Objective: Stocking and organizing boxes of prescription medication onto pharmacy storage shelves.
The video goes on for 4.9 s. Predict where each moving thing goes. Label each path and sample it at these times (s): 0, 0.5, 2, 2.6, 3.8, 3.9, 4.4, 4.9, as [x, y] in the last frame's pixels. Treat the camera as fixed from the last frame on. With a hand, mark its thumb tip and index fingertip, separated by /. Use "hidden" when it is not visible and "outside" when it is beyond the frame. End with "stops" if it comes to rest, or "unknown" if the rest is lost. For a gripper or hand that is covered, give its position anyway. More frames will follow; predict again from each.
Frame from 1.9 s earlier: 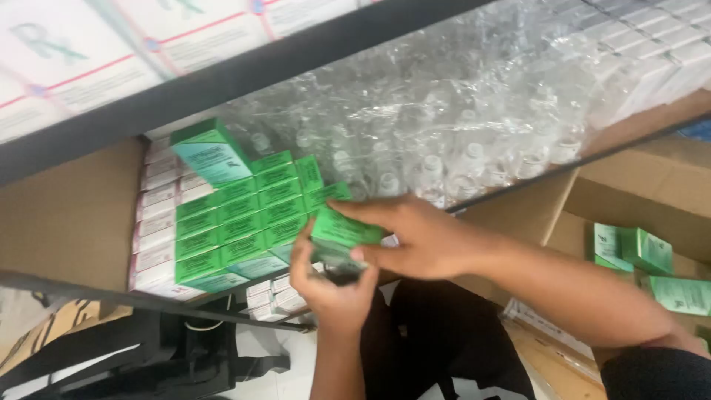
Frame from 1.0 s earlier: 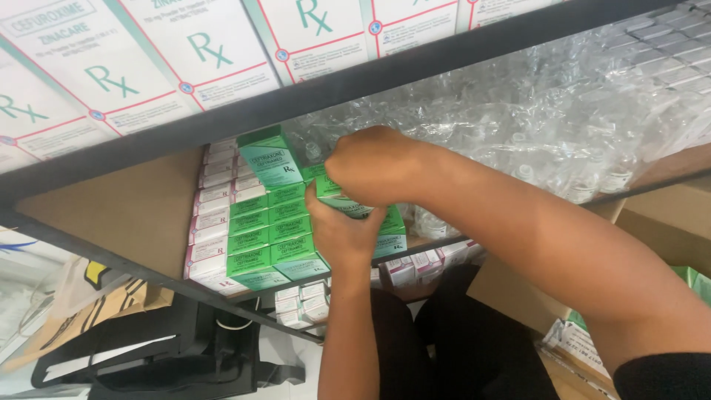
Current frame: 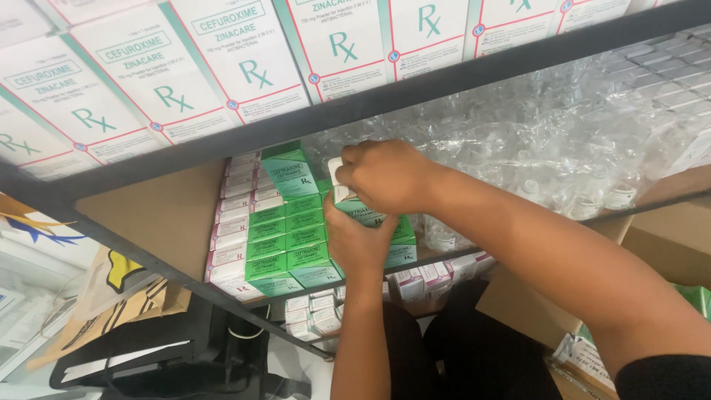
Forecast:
green ceftriaxone carton: [358, 203] [348, 205] [315, 216] [308, 211] [304, 210] [300, 209] [313, 212] [278, 210]
left hand: [398, 210]/[330, 192] [369, 224]/[323, 167] [310, 245]/[288, 193] [297, 238]/[280, 192] [283, 221]/[266, 196] [274, 218]/[259, 195] [288, 224]/[277, 192] [250, 222]/[229, 195]
right hand: [360, 191]/[356, 183] [364, 189]/[370, 187] [364, 203]/[362, 213] [375, 191]/[370, 198] [366, 193]/[365, 192] [360, 192]/[365, 191] [352, 195]/[368, 191] [357, 198]/[369, 190]

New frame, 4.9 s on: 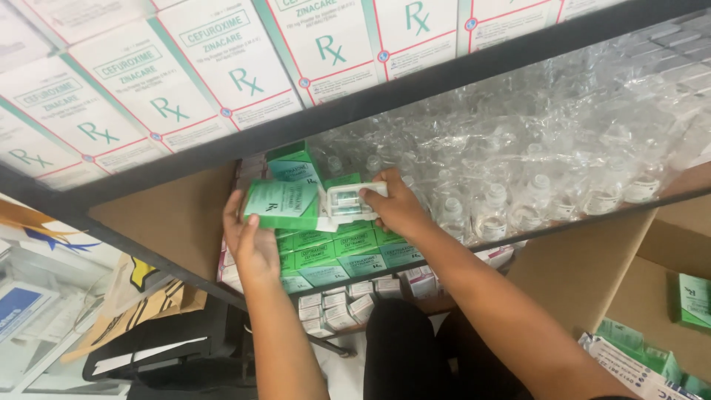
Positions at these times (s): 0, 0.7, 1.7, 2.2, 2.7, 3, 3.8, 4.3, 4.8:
green ceftriaxone carton: [282, 206] [297, 194] [246, 242] stops
white plastic vial tray: [355, 201] [356, 205] [353, 205] [351, 206] [348, 217] [350, 212] [337, 197] [338, 198] [325, 195]
glass vial with dark cap: [348, 197] [348, 200] [344, 200] [342, 203] [339, 219] [341, 218] [334, 207] [333, 208] [349, 187]
slim glass ampoule: [348, 209] [349, 212] [346, 214] [348, 216] [350, 229] [355, 224] hidden hidden hidden
folded paper leaflet: hidden hidden hidden [295, 203] [305, 206] [316, 219] hidden hidden hidden
left hand: [257, 218]/[236, 192] [301, 205]/[278, 179] [328, 228]/[310, 202] [304, 214]/[284, 190] [312, 195]/[299, 191] [312, 197]/[316, 188] [320, 188]/[330, 184] [320, 190]/[328, 186] [309, 189]/[317, 187]
right hand: [362, 192]/[375, 184] [362, 197]/[373, 187] [358, 196]/[371, 185] [357, 199]/[361, 179] [352, 209]/[353, 200] [350, 201]/[346, 193] [337, 194]/[335, 184] [331, 202]/[332, 190] [356, 170]/[347, 163]

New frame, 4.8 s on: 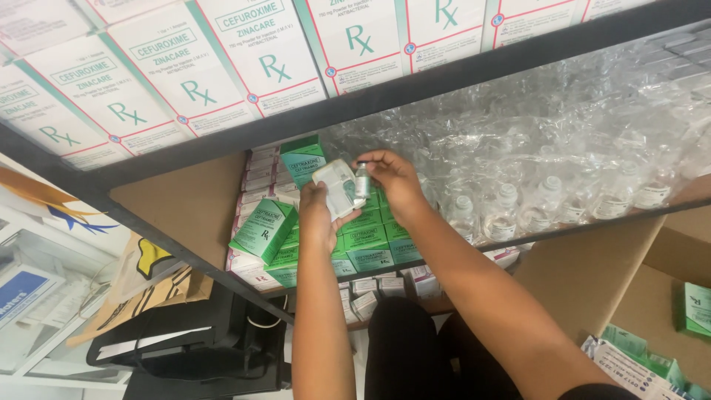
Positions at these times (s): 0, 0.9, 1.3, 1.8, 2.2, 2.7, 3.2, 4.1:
white plastic vial tray: [337, 189] [342, 189] [344, 189] [346, 189] [345, 188] [345, 188] [345, 188] [361, 193]
left hand: [321, 183]/[328, 182] [325, 181]/[333, 181] [327, 182]/[334, 180] [328, 181]/[335, 180] [329, 181]/[337, 179] [329, 181]/[336, 180] [329, 180]/[336, 178] [344, 179]/[349, 179]
right hand: [369, 166]/[360, 159] [367, 168]/[357, 160] [360, 173]/[361, 171] [355, 167]/[370, 176] [356, 168]/[371, 176] [363, 170]/[362, 168] [372, 170]/[363, 161] [359, 167]/[360, 162]

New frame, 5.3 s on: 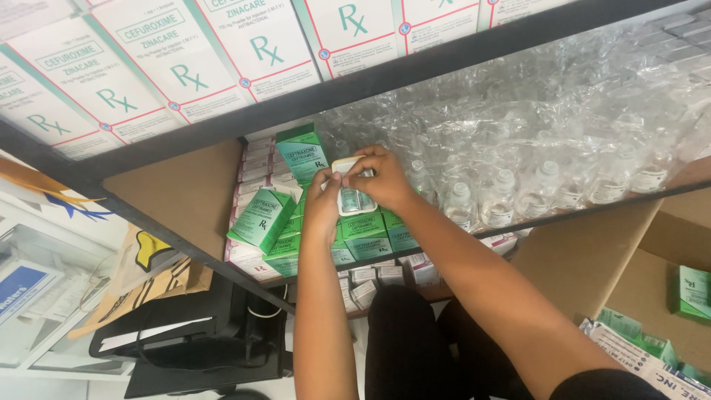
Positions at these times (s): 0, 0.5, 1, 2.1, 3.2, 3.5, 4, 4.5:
white plastic vial tray: [354, 186] [351, 186] [347, 183] [329, 179] [334, 178] [336, 178] [344, 188] [352, 192]
glass vial with dark cap: [349, 197] [347, 192] [343, 190] [327, 187] [332, 188] [334, 188] [341, 199] [353, 204]
slim glass ampoule: [366, 200] [363, 193] [361, 186] [366, 193] [373, 187] [374, 186] [370, 190] [381, 209]
left hand: [336, 174]/[342, 173] [335, 173]/[341, 175] [328, 173]/[333, 174] [309, 175]/[308, 173] [314, 174]/[316, 174] [317, 173]/[319, 173] [327, 174]/[331, 175] [335, 174]/[334, 175]
right hand: [346, 183]/[350, 177] [354, 164]/[357, 166] [360, 165]/[356, 161] [354, 170]/[354, 161] [363, 163]/[352, 161] [365, 161]/[352, 160] [363, 161]/[355, 158] [374, 185]/[368, 179]

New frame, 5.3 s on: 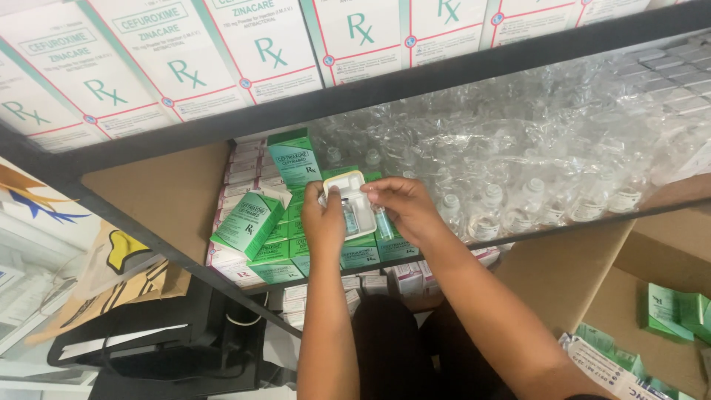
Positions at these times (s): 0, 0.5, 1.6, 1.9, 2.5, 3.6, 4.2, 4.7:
green ceftriaxone carton: [248, 224] [248, 224] [248, 224] [248, 224] [248, 224] [248, 224] [240, 219] [303, 217]
white plastic vial tray: [349, 204] [349, 206] [344, 203] [345, 201] [344, 202] [354, 186] [354, 192] [357, 183]
glass vial with dark cap: [349, 217] [348, 217] [344, 214] [343, 211] [342, 213] [344, 191] [344, 194] [345, 184]
slim glass ampoule: [383, 222] [366, 206] [357, 211] [358, 212] [357, 214] hidden hidden hidden
folded paper leaflet: hidden hidden hidden hidden [327, 205] [353, 196] [356, 203] [357, 196]
left hand: [333, 188]/[332, 189] [333, 188]/[330, 189] [326, 189]/[326, 188] [317, 192]/[318, 188] [324, 193]/[321, 193] [338, 194]/[336, 179] [268, 194]/[259, 181] [319, 217]/[311, 203]
right hand: [374, 194]/[366, 188] [362, 184]/[357, 174] [350, 195]/[349, 185] [352, 197]/[353, 191] [351, 197]/[352, 190] [361, 191]/[362, 174] [362, 195]/[361, 175] [365, 190]/[364, 163]

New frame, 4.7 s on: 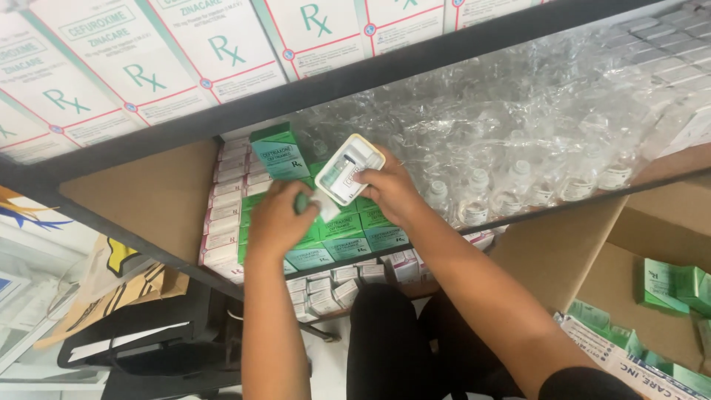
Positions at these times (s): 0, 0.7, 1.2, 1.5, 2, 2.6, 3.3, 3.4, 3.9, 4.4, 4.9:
green ceftriaxone carton: [298, 206] [316, 207] [316, 206] [316, 206] [320, 203] [320, 204] [322, 204] [322, 203] [328, 205] stops
white plastic vial tray: [350, 170] [355, 182] [352, 187] [349, 188] [350, 185] [351, 185] [342, 191] hidden hidden hidden hidden
folded paper leaflet: [350, 183] [351, 196] [347, 199] [346, 199] [348, 204] [349, 206] [348, 206] [348, 210] hidden hidden hidden
left hand: [313, 205]/[305, 192] [344, 218]/[323, 185] [345, 219]/[326, 183] [345, 219]/[325, 184] [335, 204]/[322, 186] [334, 199]/[323, 187] [333, 196]/[326, 182] [339, 200]/[327, 181] [346, 227]/[331, 190] [342, 224]/[329, 196] [351, 225]/[327, 181]
right hand: [358, 176]/[356, 149] [360, 194]/[368, 149] [354, 201]/[360, 164] [350, 203]/[358, 168] [350, 190]/[358, 169] [346, 195]/[357, 169] [358, 192]/[356, 182] [352, 202]/[345, 190] [359, 203]/[337, 187] [357, 206]/[345, 185] [349, 210]/[337, 201]

